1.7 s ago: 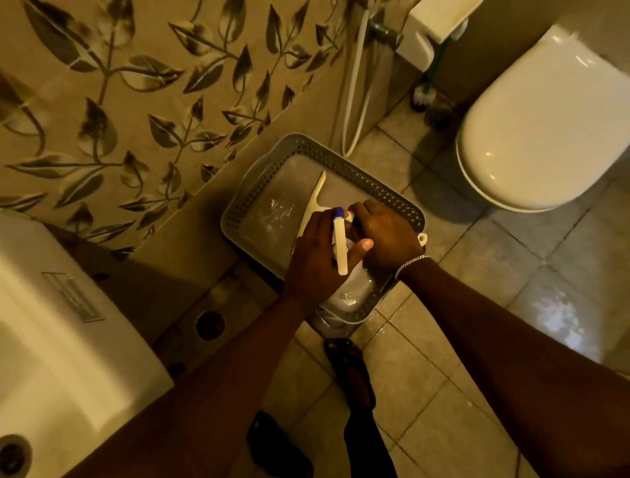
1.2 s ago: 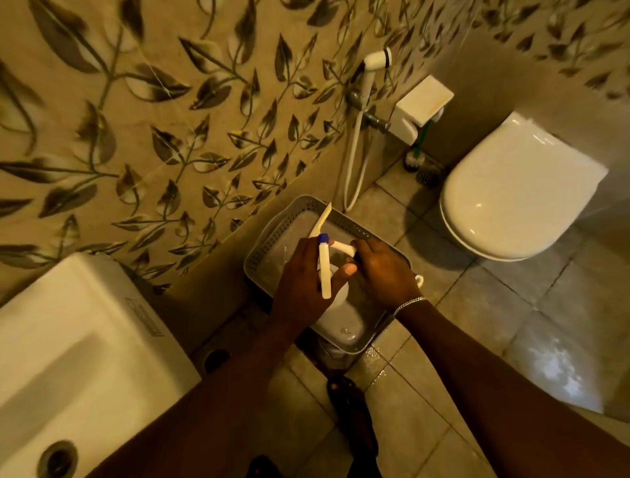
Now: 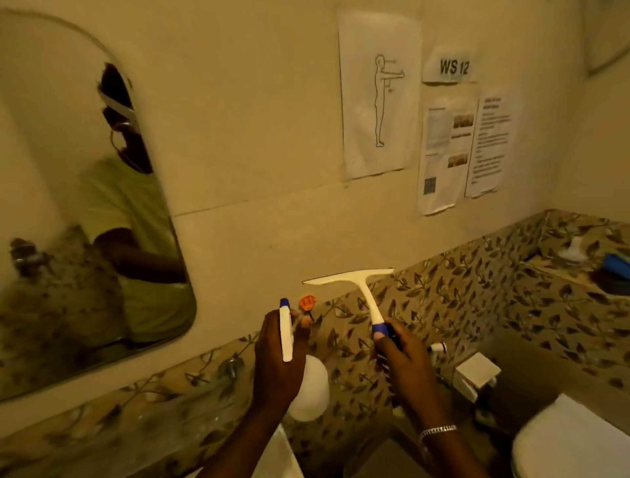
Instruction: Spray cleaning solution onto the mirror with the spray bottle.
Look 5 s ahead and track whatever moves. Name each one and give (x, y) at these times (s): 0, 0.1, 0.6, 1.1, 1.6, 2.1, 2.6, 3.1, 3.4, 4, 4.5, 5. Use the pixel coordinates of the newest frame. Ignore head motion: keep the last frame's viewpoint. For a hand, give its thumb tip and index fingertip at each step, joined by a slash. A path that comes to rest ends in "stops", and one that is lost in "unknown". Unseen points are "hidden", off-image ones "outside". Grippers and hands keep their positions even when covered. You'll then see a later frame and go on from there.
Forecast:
white spray bottle with blue nozzle: (306, 379) (279, 374) (110, 362) outside outside outside (19, 329) outside outside (10, 418) (76, 409) (58, 472)
white squeegee with blue handle: (375, 315) (362, 298) (264, 248) (147, 228) (104, 221) (152, 215) (189, 221) (130, 252) (111, 258) (179, 248) (198, 242) (169, 263)
left hand: (306, 321)/(300, 319) (278, 307)/(276, 308) (93, 248)/(105, 248) outside outside outside (8, 186)/(22, 194) outside outside (21, 274)/(35, 283) (93, 268)/(102, 281) (92, 328)/(92, 350)
right hand: (376, 334)/(371, 319) (361, 319)/(357, 302) (263, 264)/(253, 246) (135, 253)/(121, 255) (83, 251)/(77, 250) (143, 239)/(121, 237) (182, 242)/(164, 239) (125, 273)/(96, 275) (103, 282)/(80, 282) (175, 271)/(153, 266) (193, 267)/(175, 262) (163, 288)/(143, 283)

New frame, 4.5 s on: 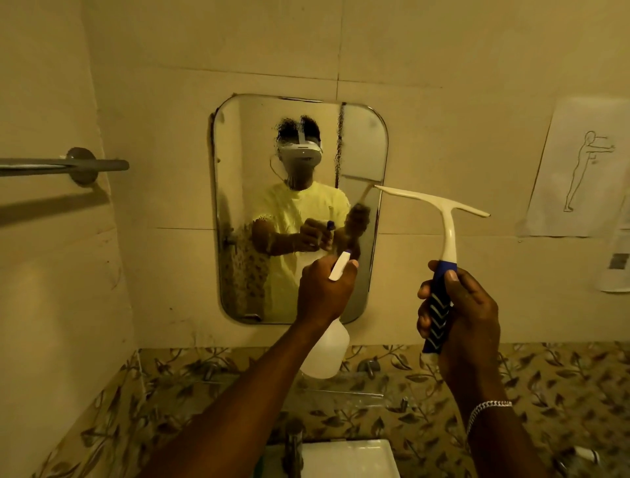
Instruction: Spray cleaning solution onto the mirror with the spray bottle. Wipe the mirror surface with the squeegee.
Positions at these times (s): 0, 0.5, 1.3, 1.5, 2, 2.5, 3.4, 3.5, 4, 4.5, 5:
white spray bottle with blue nozzle: (328, 340) (308, 375) (268, 387) (253, 389) (212, 379) (185, 376) (173, 369) (173, 372) (183, 374) (201, 363) (207, 360)
white squeegee with blue handle: (449, 257) (423, 266) (390, 269) (373, 268) (297, 197) (260, 138) (261, 338) (261, 354) (266, 365) (308, 186) (315, 148)
left hand: (351, 256)/(347, 266) (333, 294)/(328, 308) (285, 307)/(282, 315) (270, 306)/(269, 320) (228, 299)/(228, 309) (204, 297)/(203, 302) (189, 298)/(189, 301) (189, 299)/(189, 303) (200, 301)/(197, 304) (217, 291)/(217, 298) (222, 291)/(222, 294)
right hand: (449, 272)/(427, 266) (423, 280)/(402, 274) (390, 283)/(372, 280) (372, 281)/(356, 275) (296, 211)/(284, 220) (259, 145)/(255, 154) (253, 354)/(252, 355) (253, 371)/(253, 369) (264, 373)/(255, 384) (310, 195)/(294, 208) (317, 153)/(306, 166)

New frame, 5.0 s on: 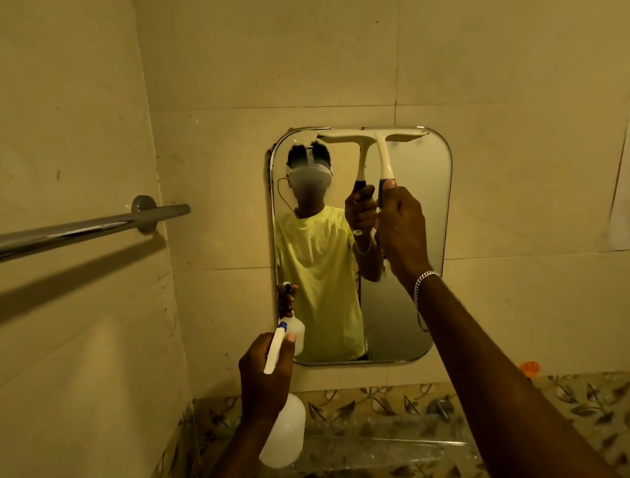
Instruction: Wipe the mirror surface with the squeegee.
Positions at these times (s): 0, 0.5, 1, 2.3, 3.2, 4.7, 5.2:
white spray bottle with blue nozzle: (285, 418) (283, 421) (277, 431) (307, 422) (305, 438) (337, 363) (371, 402)
white squeegee with blue handle: (387, 176) (387, 348) (385, 406) (445, 167) (431, 414) hidden hidden
left hand: (292, 336)/(290, 338) (290, 341)/(289, 349) (284, 352)/(283, 357) (311, 348)/(308, 352) (313, 359)/(310, 368) (330, 276)/(327, 285) (394, 313)/(392, 326)
right hand: (389, 181)/(377, 196) (390, 361)/(376, 373) (387, 423)/(372, 432) (448, 169)/(431, 188) (435, 431)/(420, 440) unknown

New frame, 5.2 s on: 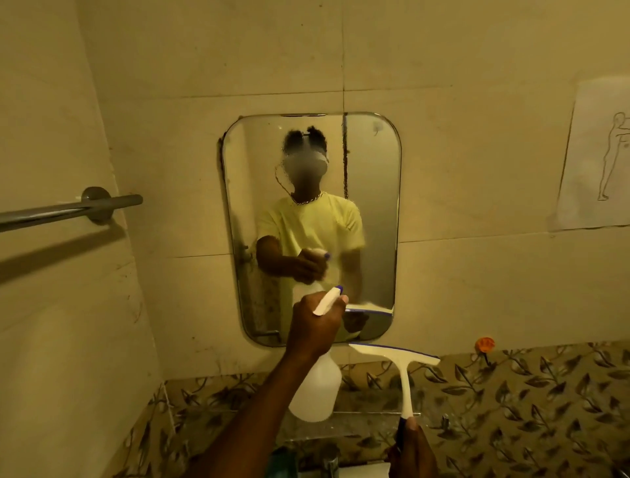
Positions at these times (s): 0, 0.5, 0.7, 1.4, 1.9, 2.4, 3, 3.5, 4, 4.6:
white spray bottle with blue nozzle: (317, 376) (297, 424) (279, 432) (248, 399) (245, 392) (247, 394) (233, 388) (234, 381) (224, 386) (209, 391)
white squeegee with blue handle: hidden (405, 411) (402, 412) (391, 163) (379, 191) (380, 401) (324, 169) (322, 276) (330, 358) (263, 159)
left hand: (342, 295)/(341, 307) (324, 340)/(321, 353) (297, 346)/(294, 356) (257, 322)/(258, 321) (255, 316)/(253, 314) (258, 314)/(258, 314) (243, 310)/(245, 309) (244, 307)/(247, 313) (236, 311)/(238, 314) (220, 315)/(225, 322)

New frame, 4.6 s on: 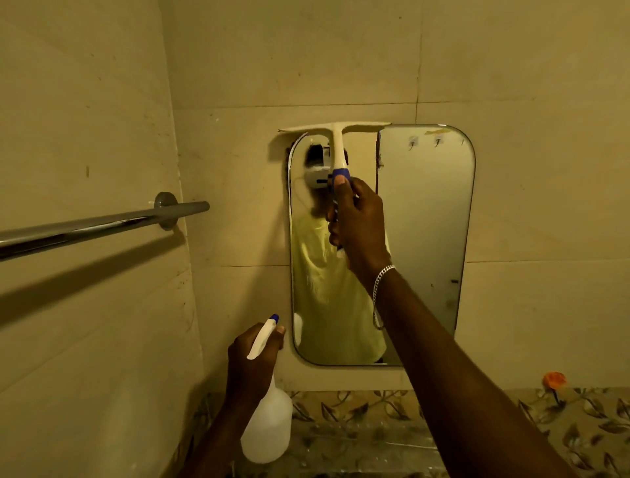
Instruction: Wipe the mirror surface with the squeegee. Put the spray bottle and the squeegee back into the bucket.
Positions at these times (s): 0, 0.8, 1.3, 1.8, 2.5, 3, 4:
white spray bottle with blue nozzle: (268, 412) (264, 433) (299, 413) (441, 423) outside outside outside
white squeegee with blue handle: (341, 169) (362, 445) (393, 338) (506, 352) outside outside outside
left hand: (278, 330)/(282, 337) (280, 348)/(281, 356) (323, 330)/(320, 332) (475, 373)/(450, 356) outside outside outside
right hand: (343, 179)/(335, 185) (346, 454)/(342, 445) (385, 363)/(388, 348) (502, 379)/(524, 366) outside outside outside

